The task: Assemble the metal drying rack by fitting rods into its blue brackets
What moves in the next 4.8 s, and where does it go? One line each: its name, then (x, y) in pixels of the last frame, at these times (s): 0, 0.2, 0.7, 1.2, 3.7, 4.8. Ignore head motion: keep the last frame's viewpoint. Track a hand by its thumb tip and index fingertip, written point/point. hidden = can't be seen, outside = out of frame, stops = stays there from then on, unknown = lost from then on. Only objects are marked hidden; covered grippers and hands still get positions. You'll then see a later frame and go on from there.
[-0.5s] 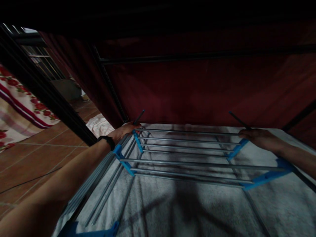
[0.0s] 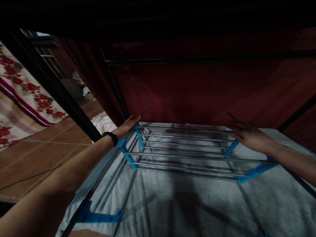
left hand: (142, 116)/(141, 118) (134, 118)/(135, 123) (130, 138)/(132, 145) (131, 140)/(131, 145) unknown
right hand: (229, 133)/(224, 129) (200, 157)/(194, 150) (193, 160)/(193, 162) (194, 157)/(191, 160) (197, 196)/(191, 188) (203, 215)/(195, 208)

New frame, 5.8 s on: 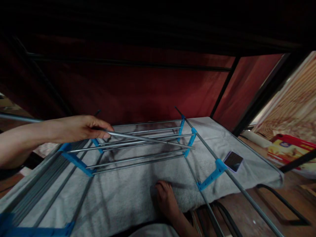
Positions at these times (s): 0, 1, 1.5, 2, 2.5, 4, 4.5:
grey metal rod: (101, 132) (127, 173) (131, 171) (132, 171) (130, 168) (141, 158) (139, 157)
left hand: (100, 116)/(107, 123) (126, 175)/(131, 172) (127, 173)/(132, 170) (129, 173)/(133, 170) (129, 169)/(132, 166) (66, 169)/(73, 168) (63, 157)/(79, 161)
right hand: (161, 193)/(155, 188) (175, 163)/(174, 160) (176, 150)/(176, 152) (176, 148)/(177, 150) (176, 149)/(177, 150) (168, 154)/(158, 150) (159, 158)/(149, 155)

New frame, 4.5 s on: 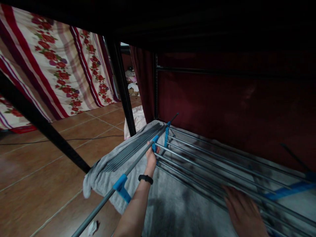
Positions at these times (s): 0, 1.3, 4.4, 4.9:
metal drying rack with blue brackets: (210, 175) (206, 172) (200, 166) (200, 166)
grey metal rod: (207, 184) (203, 182) (195, 172) (195, 172)
right hand: (231, 204)/(218, 190) (160, 155)/(157, 149) (179, 165)/(178, 163) (251, 224)/(245, 212)

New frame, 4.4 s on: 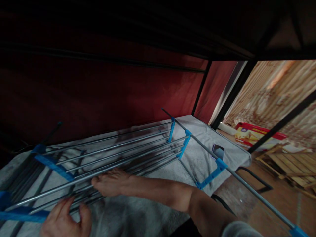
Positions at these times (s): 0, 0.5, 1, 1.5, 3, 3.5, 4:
metal drying rack with blue brackets: (123, 165) (123, 165) (126, 166) (127, 167) hidden (133, 167) (133, 167)
grey metal rod: (121, 174) (121, 174) (127, 174) (130, 174) (137, 172) (137, 173) (132, 177)
right hand: (96, 188)/(96, 186) (164, 170)/(159, 167) (182, 149)/(182, 144) (183, 147)/(183, 148) unknown

